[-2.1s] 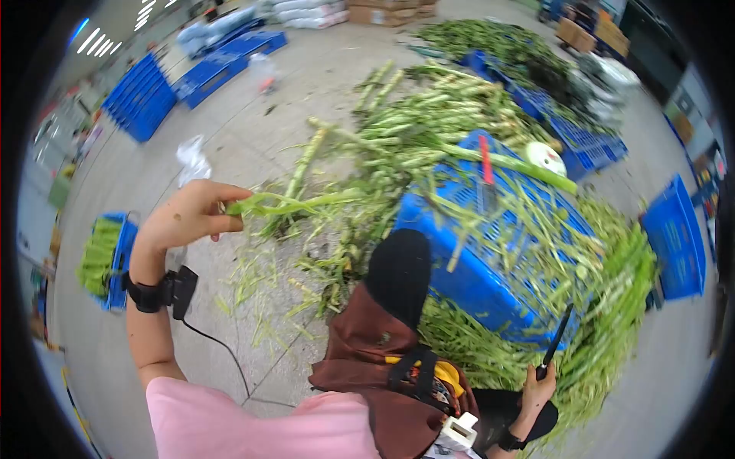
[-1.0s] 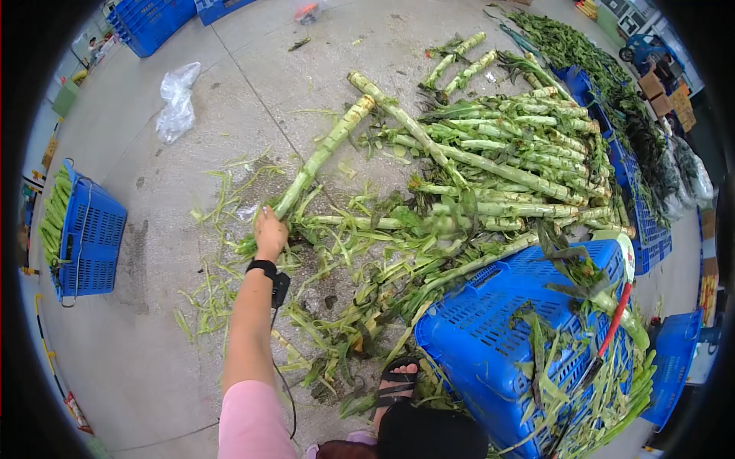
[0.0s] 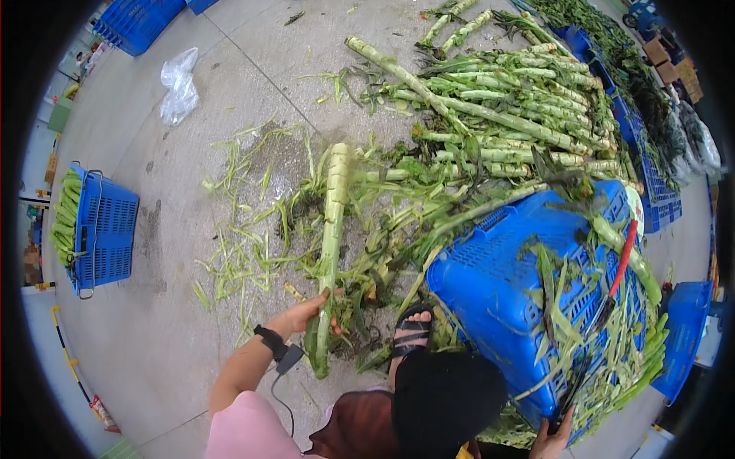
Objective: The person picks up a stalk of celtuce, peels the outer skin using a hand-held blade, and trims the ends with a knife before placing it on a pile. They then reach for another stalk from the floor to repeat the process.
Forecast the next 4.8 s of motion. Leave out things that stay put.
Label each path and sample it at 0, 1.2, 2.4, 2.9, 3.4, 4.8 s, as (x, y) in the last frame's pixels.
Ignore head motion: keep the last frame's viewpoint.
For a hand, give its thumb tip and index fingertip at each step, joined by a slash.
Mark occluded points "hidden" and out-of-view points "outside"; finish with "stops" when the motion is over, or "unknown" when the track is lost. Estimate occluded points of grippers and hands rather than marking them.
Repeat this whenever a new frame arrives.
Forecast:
thick celtuce stalk: (331, 247) outside outside outside (518, 453) outside
black peeling knife: (570, 394) outside outside outside outside (563, 451)
left hand: (325, 290)/(342, 301) outside outside outside outside outside
right hand: (549, 417)/(570, 407) outside outside outside outside outside

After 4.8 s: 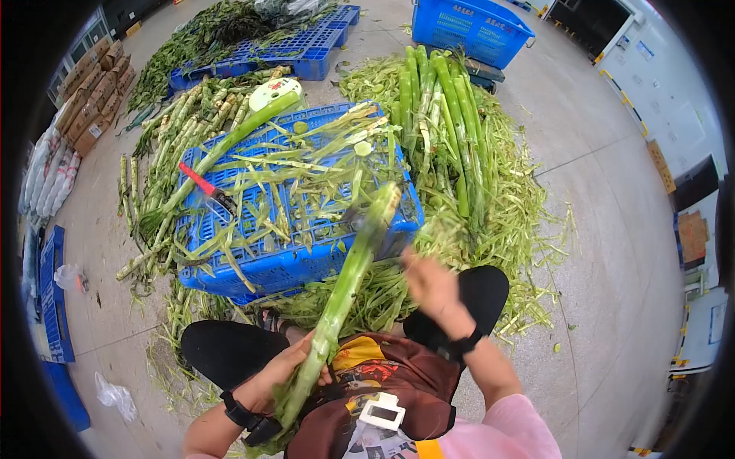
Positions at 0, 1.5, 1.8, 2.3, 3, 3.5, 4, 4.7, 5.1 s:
black peeling knife: (381, 233) (395, 221) (370, 224) (359, 262) (443, 193) (445, 190) (414, 199) (340, 322) (424, 205)
left hand: (307, 345)/(324, 337) (313, 343)/(328, 328) (311, 335)/(328, 344) (315, 344)/(328, 356) (315, 342)/(328, 354) (320, 339)/(332, 332) (319, 333)/(334, 345) (309, 325)/(335, 345) (310, 330)/(339, 346)
right hand: (409, 275)/(404, 255) (417, 262)/(416, 242) (404, 258)/(400, 243) (400, 279)/(389, 264) (448, 221)/(454, 209) (443, 220)/(451, 205) (427, 235)/(433, 216) (377, 336)/(365, 320) (436, 241)/(442, 222)

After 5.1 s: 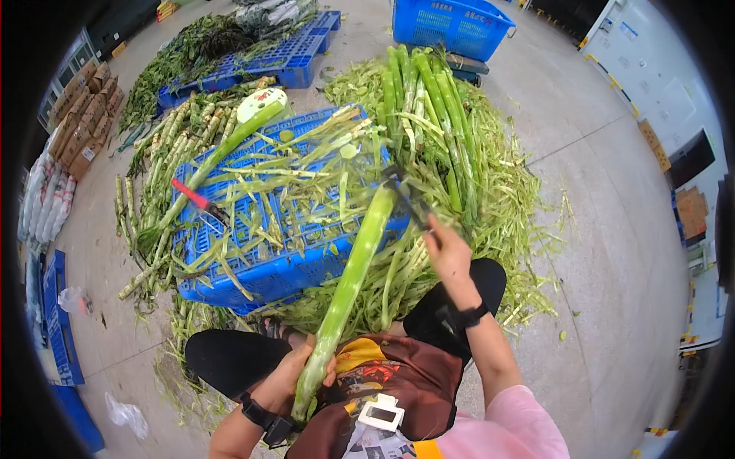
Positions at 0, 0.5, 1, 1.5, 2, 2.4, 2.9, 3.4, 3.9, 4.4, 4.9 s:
thick celtuce stalk: (345, 298) (340, 299) (341, 302) (333, 303) (330, 299) (327, 304) (314, 299) (320, 291) (318, 304) (149, 260) (289, 208)
black peeling knife: (411, 202) (426, 189) (426, 186) (413, 210) (344, 248) (360, 231) (407, 199) (371, 216) (360, 211) (426, 224) (453, 227)
left hand: (307, 332)/(337, 348) (307, 338)/(327, 336) (304, 336)/(330, 344) (296, 336)/(327, 342) (297, 334)/(331, 341) (299, 339)/(331, 347) (292, 355)/(289, 338) (295, 360)/(285, 336) (299, 361)/(299, 348) (147, 284)/(174, 259) (261, 245)/(245, 212)
right hand: (426, 236)/(430, 217) (439, 220)/(443, 204) (434, 218)/(438, 199) (421, 248)/(424, 228) (380, 272)/(375, 250) (390, 255)/(390, 233) (416, 232)/(416, 235) (386, 237)/(394, 238) (378, 231)/(389, 241) (431, 245)/(427, 258) (451, 244)/(443, 255)

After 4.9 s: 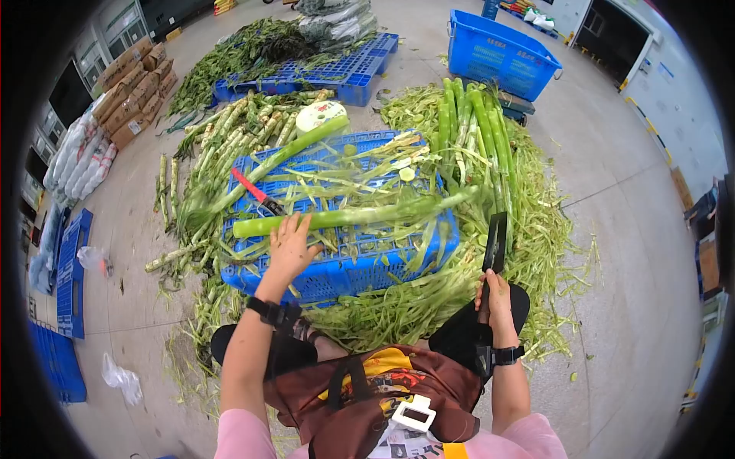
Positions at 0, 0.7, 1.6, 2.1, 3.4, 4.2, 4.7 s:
thick celtuce stalk: (350, 216) (374, 297) (388, 268) (462, 203) hidden hidden hidden
black peeling knife: (494, 255) (455, 242) (434, 241) (542, 233) (491, 204) (502, 206) (495, 199)
left hand: (318, 245)/(308, 212) (348, 328)/(366, 332) (380, 317)/(379, 300) (467, 217)/(462, 215) (397, 284)/(391, 269) (354, 322)/(347, 305) (367, 326)/(358, 312)
right hand: (490, 270)/(481, 280) (459, 276)/(470, 263) (443, 277)/(454, 253) (532, 257)/(543, 247) (494, 228)/(501, 223) (503, 230)/(510, 224) (491, 223)/(499, 216)

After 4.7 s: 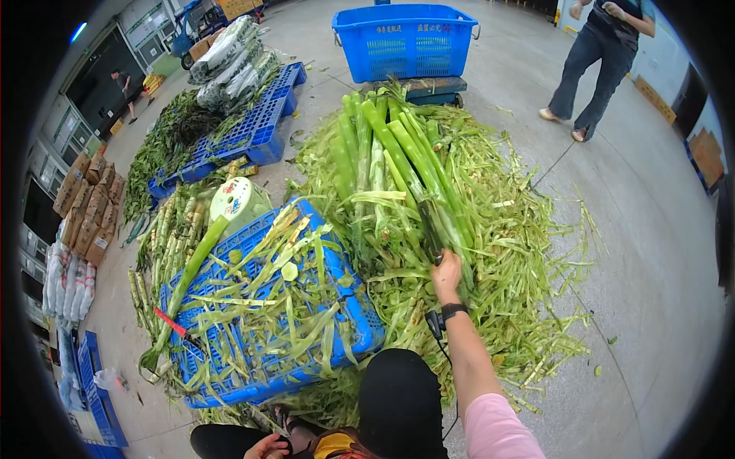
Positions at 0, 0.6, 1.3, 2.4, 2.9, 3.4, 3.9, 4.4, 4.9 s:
slender celtuce stalk: hidden hidden hidden (206, 400) (206, 400) (221, 414) (238, 429) outside (306, 430)
black peeling knife: (432, 233) (445, 247) hidden (297, 374) (291, 386) (300, 385) (309, 385) (345, 394) (345, 367)
left hand: (281, 454)/(279, 436) (281, 448)/(281, 431) outside/(240, 450) outside/(188, 454) (217, 410)/(204, 406) unknown
right hand: (436, 264)/(443, 252) (460, 258)/(473, 246) (434, 315)/(441, 307) (332, 408)/(324, 396) (304, 420)/(308, 410) unknown

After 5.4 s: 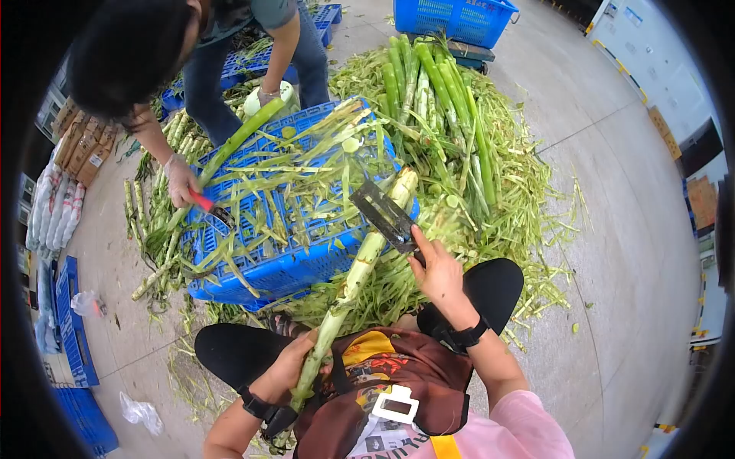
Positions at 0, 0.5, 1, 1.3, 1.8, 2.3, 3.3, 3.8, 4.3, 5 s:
black peeling knife: (388, 219) (475, 186) (439, 176) (336, 301) (326, 321) (343, 300) (374, 201) (341, 300) (334, 313) (411, 187)
right hand: (408, 264)/(411, 231) (461, 219)/(466, 205) (442, 212)/(445, 195) (388, 291)/(377, 275) (376, 303)/(363, 291) (392, 297)/(380, 280) (413, 234)/(409, 211) (399, 285)/(387, 271) (390, 295)/(379, 278) (430, 225)/(433, 206)

